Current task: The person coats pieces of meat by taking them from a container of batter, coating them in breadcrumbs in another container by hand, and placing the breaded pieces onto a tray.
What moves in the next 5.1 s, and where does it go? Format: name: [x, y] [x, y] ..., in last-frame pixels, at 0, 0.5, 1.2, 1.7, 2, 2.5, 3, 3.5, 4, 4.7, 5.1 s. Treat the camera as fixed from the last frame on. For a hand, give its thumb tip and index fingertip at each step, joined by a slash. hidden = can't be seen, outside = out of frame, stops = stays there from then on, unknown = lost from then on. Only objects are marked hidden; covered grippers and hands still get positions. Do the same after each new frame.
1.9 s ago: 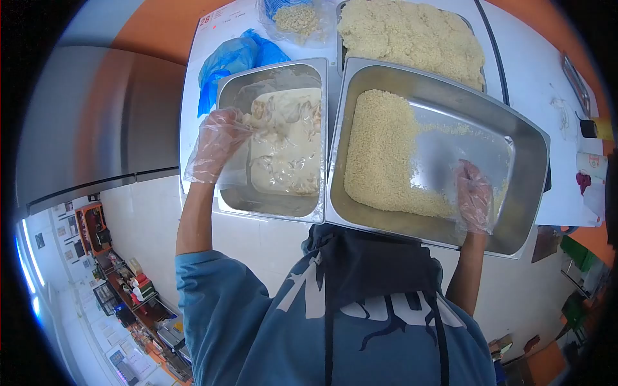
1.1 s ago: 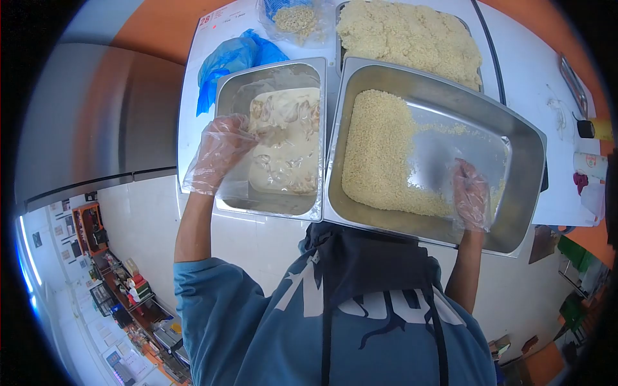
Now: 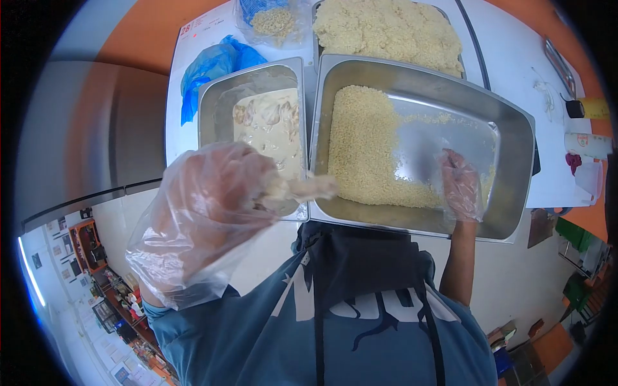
chicken piece: [301, 188] [352, 154] [352, 154] [352, 154] hidden hidden hidden hidden hidden hidden hidden
left hand: [273, 180]/[265, 165] [348, 90]/[351, 84] [232, 172]/[228, 165] [238, 186]/[231, 177] [235, 183]/[230, 175] [237, 184]/[231, 177] [239, 184]/[234, 176] stops
right hand: [444, 161]/[446, 153] [445, 161]/[443, 154] [385, 101]/[372, 93] [394, 136]/[386, 126] [415, 172]/[415, 161] [393, 179]/[390, 164] [460, 205]/[460, 201] [347, 184]/[339, 160] [351, 161]/[349, 132] [351, 164]/[343, 164] [347, 137]/[356, 103]

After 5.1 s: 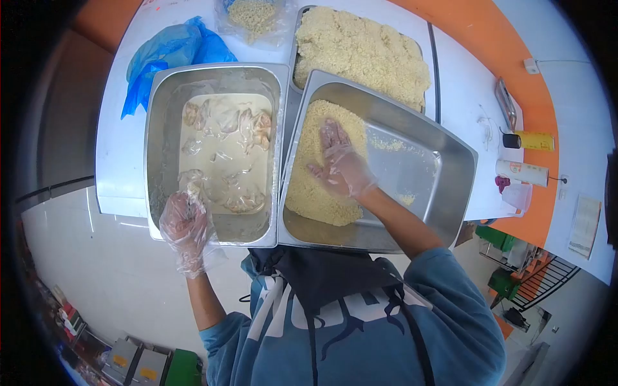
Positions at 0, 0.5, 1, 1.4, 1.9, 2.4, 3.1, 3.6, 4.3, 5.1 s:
right hand: [312, 158]/[327, 124] [316, 171]/[330, 132] [307, 128]/[310, 107] [322, 180]/[317, 154] [320, 165]/[330, 131] [333, 136]/[337, 115] [345, 158]/[343, 137] [369, 162]/[374, 145] [362, 184]/[348, 183] [297, 198]/[290, 185]

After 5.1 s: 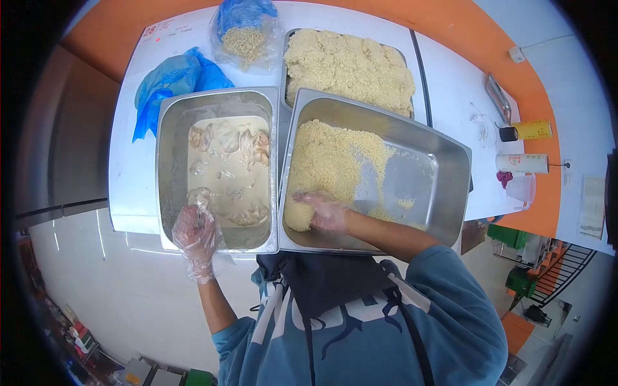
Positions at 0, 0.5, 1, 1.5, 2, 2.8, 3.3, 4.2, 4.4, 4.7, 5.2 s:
right hand: [298, 209]/[292, 198] [307, 188]/[317, 154] [316, 173]/[331, 140] [314, 161]/[327, 129] [296, 232]/[291, 216] [319, 158]/[327, 131] [308, 164]/[319, 137] [327, 142]/[323, 128] [334, 159]/[323, 142] [336, 161]/[326, 145] [350, 169]/[341, 147]

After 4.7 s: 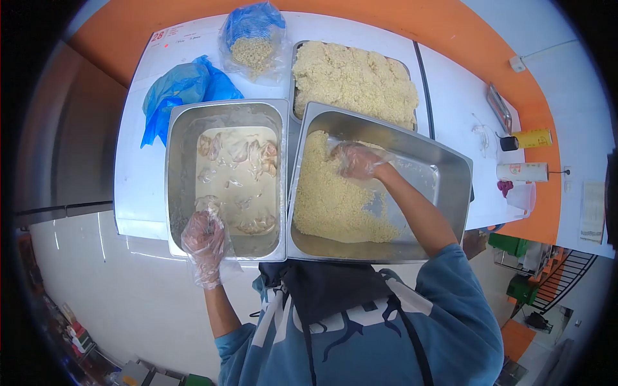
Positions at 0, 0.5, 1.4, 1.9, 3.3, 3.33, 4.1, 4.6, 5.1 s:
chicken piece: [335, 162] [344, 169] [344, 52] [316, 49] [312, 75] [313, 75] [318, 59] stops
left hand: [216, 223]/[211, 216] [216, 221]/[211, 216] [217, 224]/[211, 218] [216, 222]/[210, 223] [215, 222]/[207, 215] [215, 221]/[207, 215] [218, 152]/[214, 151] [212, 147]/[208, 142] [200, 159]/[202, 153]
right hand: [342, 172]/[332, 156] [356, 181]/[348, 159] [376, 59]/[359, 38] [325, 37]/[314, 30] [300, 54]/[305, 53] [301, 54]/[305, 53] [376, 86]/[380, 62] [418, 218]/[426, 201] [409, 212]/[410, 202]

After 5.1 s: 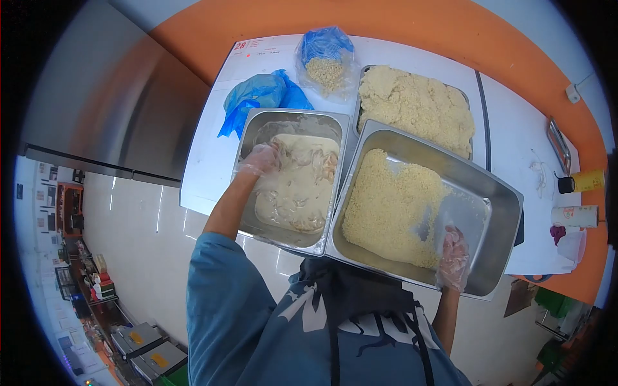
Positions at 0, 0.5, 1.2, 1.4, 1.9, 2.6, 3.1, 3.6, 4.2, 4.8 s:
chicken piece: [278, 151] [280, 157] [279, 160] [279, 160] [277, 156] [290, 165] [286, 166] [282, 163] [284, 192] [279, 189]
left hand: [270, 158]/[272, 153] [277, 159]/[279, 160] [277, 166]/[274, 164] [272, 163]/[271, 160] [267, 159]/[265, 154] [287, 162]/[289, 163] [276, 166]/[277, 167] [266, 153]/[267, 146] [278, 192]/[277, 190] [270, 186]/[265, 177]

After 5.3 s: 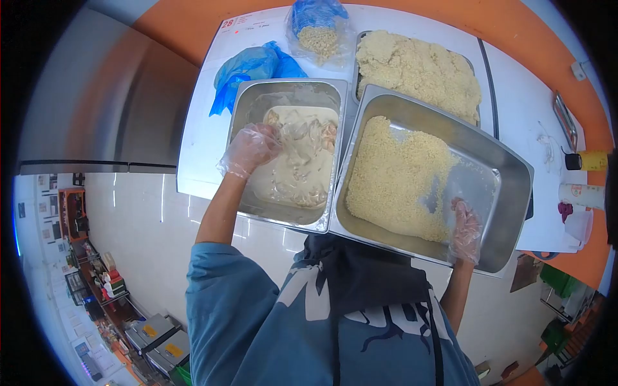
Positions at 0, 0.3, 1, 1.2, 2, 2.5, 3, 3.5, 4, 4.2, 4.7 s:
chicken piece: [287, 152] [287, 147] [287, 145] [288, 147] [389, 193] [391, 182] stops
left hand: [275, 146]/[269, 141] [275, 148]/[268, 143] [277, 146]/[269, 138] [278, 150]/[272, 143] [401, 175]/[399, 171] [369, 115]/[367, 105] [384, 150]/[386, 144] [386, 154]/[381, 148] [381, 155]/[374, 150] [390, 153]/[387, 149] [384, 154]/[382, 149]
right hand: [461, 206]/[456, 202] [460, 205]/[457, 203] [459, 205]/[457, 203] [461, 206]/[457, 204] [464, 206]/[461, 201] [447, 171]/[447, 154] [434, 158]/[435, 140] [448, 158]/[447, 145] [431, 155]/[432, 144] [436, 159]/[437, 145] [430, 158]/[431, 144]

